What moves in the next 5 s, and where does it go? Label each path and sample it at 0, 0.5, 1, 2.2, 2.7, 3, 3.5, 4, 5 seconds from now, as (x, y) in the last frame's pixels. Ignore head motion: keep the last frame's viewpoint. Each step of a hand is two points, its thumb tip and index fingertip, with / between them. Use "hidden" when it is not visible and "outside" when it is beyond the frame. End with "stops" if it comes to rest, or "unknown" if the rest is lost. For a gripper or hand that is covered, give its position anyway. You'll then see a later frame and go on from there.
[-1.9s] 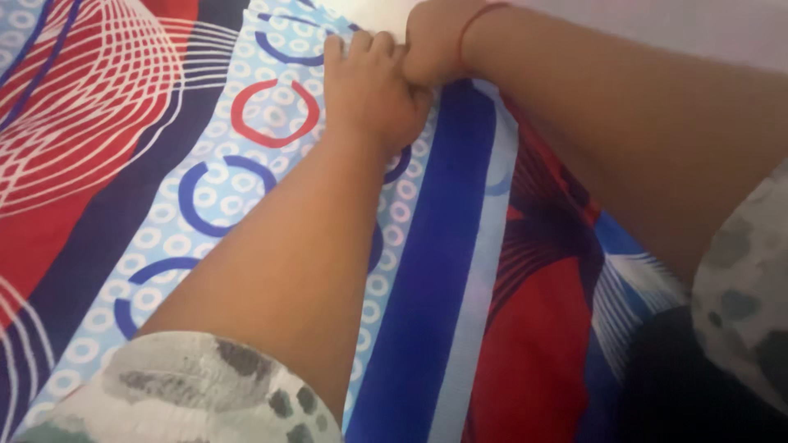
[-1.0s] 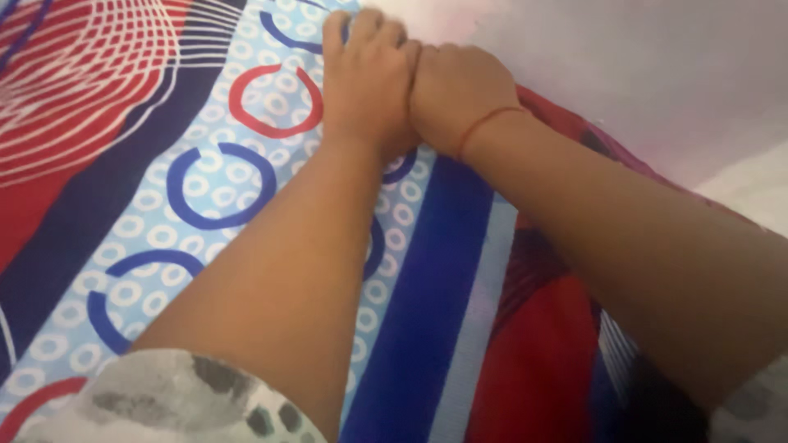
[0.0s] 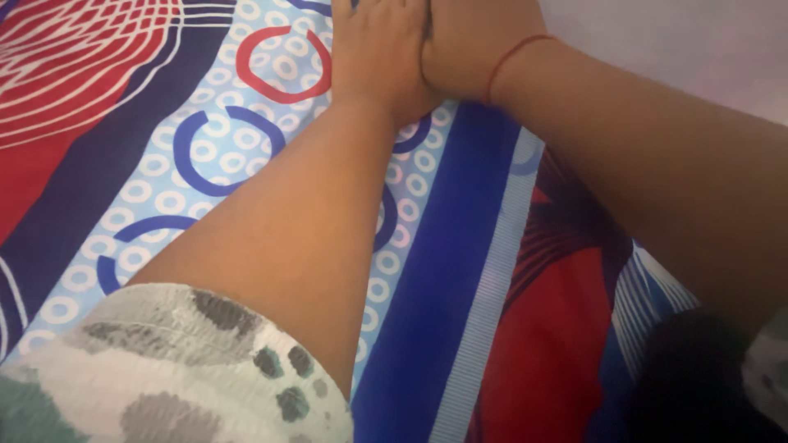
red and blue patterned bedsheet: (400, 277) (407, 272) (412, 279) (290, 353) stops
left hand: (453, 56)/(431, 5) (455, 45)/(438, 7) (451, 44)/(427, 2) (244, 205)/(190, 122) (243, 206)/(189, 125) (240, 212)/(188, 131) (241, 210)/(195, 136) (243, 203)/(196, 128) (393, 271)/(352, 186)
right hand: (428, 39)/(440, 28) (427, 36)/(437, 27) (426, 30)/(438, 19) (365, 204)/(400, 106) (367, 203)/(397, 112) (344, 216)/(388, 124) (304, 302)/(334, 209) (297, 291)/(328, 196) (477, 253)/(515, 164)

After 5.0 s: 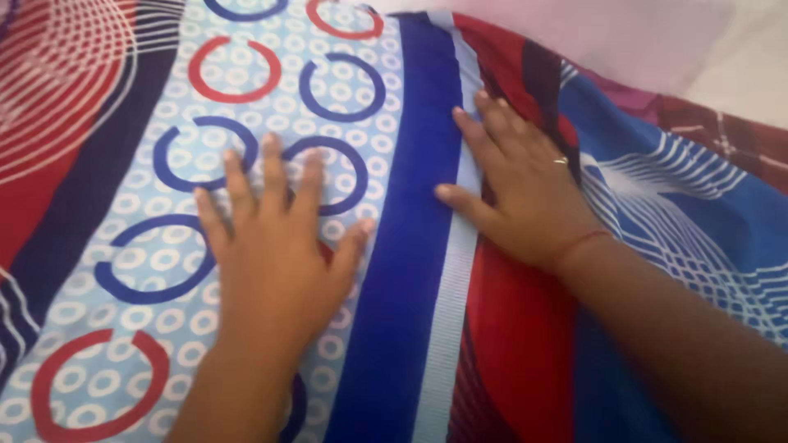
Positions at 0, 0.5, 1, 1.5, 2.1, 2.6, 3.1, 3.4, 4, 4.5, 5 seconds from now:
red and blue patterned bedsheet: (388, 265) (399, 273) (394, 272) (389, 268) (389, 276) (393, 277) (392, 282) (397, 281) (391, 288) stops
left hand: (362, 227)/(311, 159) (379, 231)/(345, 163) (376, 229)/(345, 156) (375, 227)/(345, 161) (388, 226)/(377, 155) (391, 225)/(375, 163) stops
right hand: (432, 194)/(450, 111) (577, 114)/(583, 63) (598, 89)/(610, 81) (600, 66)/(595, 71) (586, 55)/(603, 45) (568, 54)/(576, 56) (552, 76)/(560, 78) (535, 77)/(557, 74) (536, 81)/(547, 67) (545, 58)/(560, 88) (527, 69)/(541, 73)

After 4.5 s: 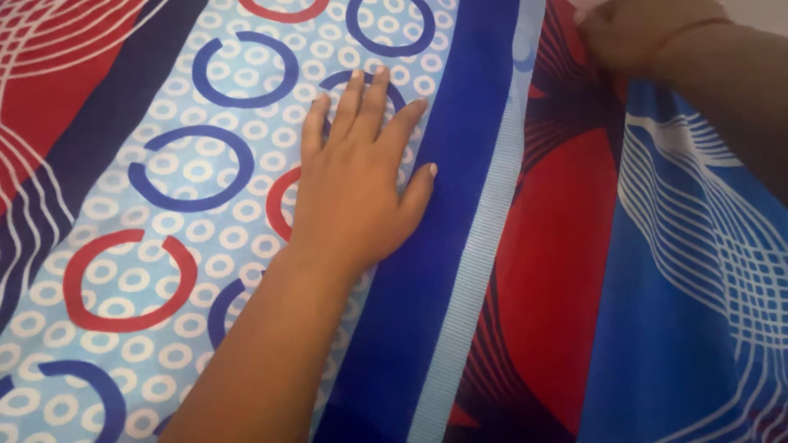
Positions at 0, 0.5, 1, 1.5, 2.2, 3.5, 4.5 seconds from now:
red and blue patterned bedsheet: (412, 246) (415, 242) (418, 240) (418, 240) (418, 240) (418, 240) (558, 247)
left hand: (427, 167)/(418, 101) (428, 167)/(417, 100) (396, 146)/(390, 73) (396, 151)/(392, 84) (444, 119)/(407, 44) (483, 179)/(449, 95) (585, 146)/(550, 77)
right hand: (604, 19)/(613, 56) (584, 27)/(596, 35) (517, 136)/(526, 80) (402, 160)/(403, 86) (449, 141)/(439, 84) (528, 105)/(552, 30) (709, 124)/(707, 98)

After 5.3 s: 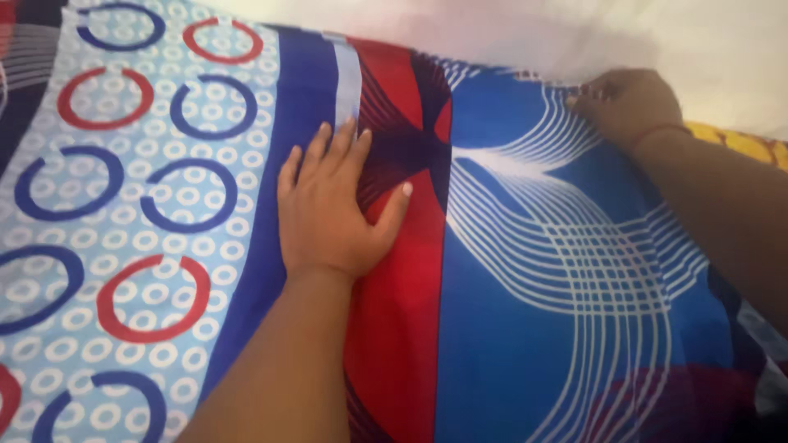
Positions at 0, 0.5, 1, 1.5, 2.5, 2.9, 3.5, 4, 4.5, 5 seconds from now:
red and blue patterned bedsheet: (369, 289) (367, 284) (369, 291) (373, 290) (374, 292) (370, 294) (372, 292) (254, 324) stops
left hand: (402, 189)/(364, 134) (401, 186)/(364, 131) (398, 186)/(366, 135) (394, 185)/(364, 133) (396, 185)/(364, 133) (396, 184)/(363, 131) (393, 185)/(363, 133) (283, 252)/(272, 193) (211, 254)/(186, 204) (198, 237)/(158, 185)
right hand: (572, 104)/(591, 94) (592, 86)/(608, 78) (572, 102)/(563, 97) (574, 115)/(555, 109) (563, 122)/(562, 103) (553, 117)/(545, 110) (547, 118)/(532, 95) (398, 250)/(392, 182) (243, 313)/(229, 254) (500, 177)/(527, 127)

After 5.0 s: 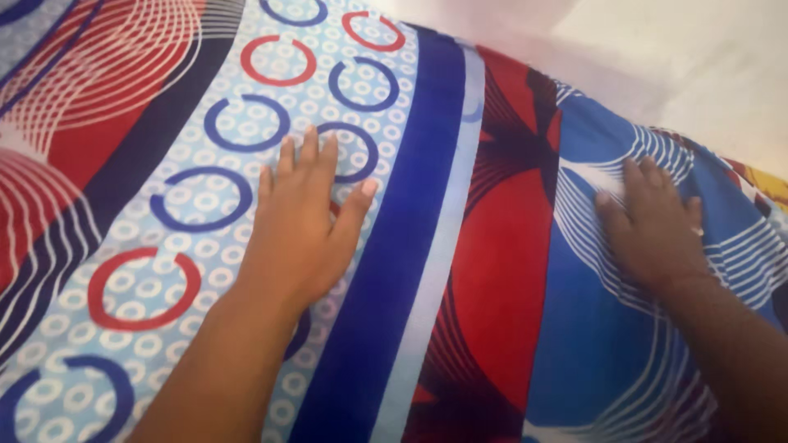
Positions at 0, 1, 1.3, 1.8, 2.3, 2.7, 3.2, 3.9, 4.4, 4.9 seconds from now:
left hand: (367, 185)/(329, 139) (376, 188)/(330, 146) (373, 183)/(321, 135) (387, 190)/(336, 141) (387, 186)/(335, 140) (389, 192)/(339, 147) (402, 216)/(346, 156) (304, 280)/(209, 233) (276, 290)/(197, 238) (277, 286)/(200, 233)
right hand: (597, 188)/(629, 149) (498, 191)/(563, 133) (329, 241)/(338, 166) (475, 193)/(488, 167) (568, 221)/(596, 175) (409, 250)/(432, 197) (542, 240)/(575, 186) (547, 241)/(587, 193) (269, 277)/(237, 215) (346, 105)/(328, 52)

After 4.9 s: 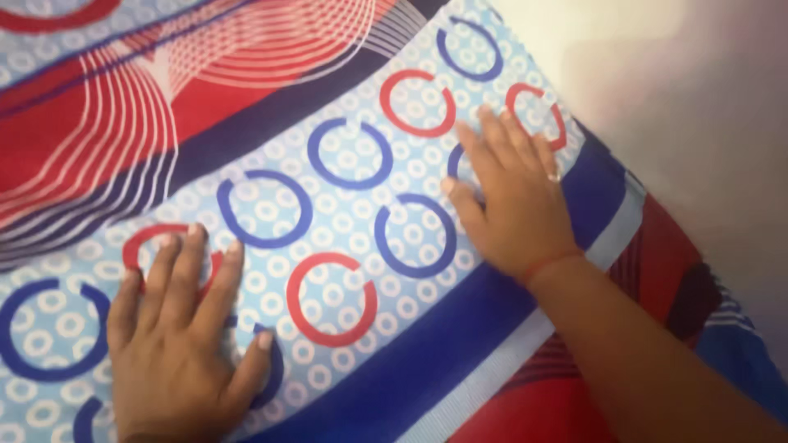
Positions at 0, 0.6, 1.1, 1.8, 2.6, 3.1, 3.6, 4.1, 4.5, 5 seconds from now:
left hand: (270, 330)/(233, 244) (262, 327)/(220, 251) outside outside outside outside outside outside outside unknown
right hand: (447, 188)/(464, 125) (419, 368)/(451, 303) outside outside outside (269, 406)/(297, 385) outside outside outside outside

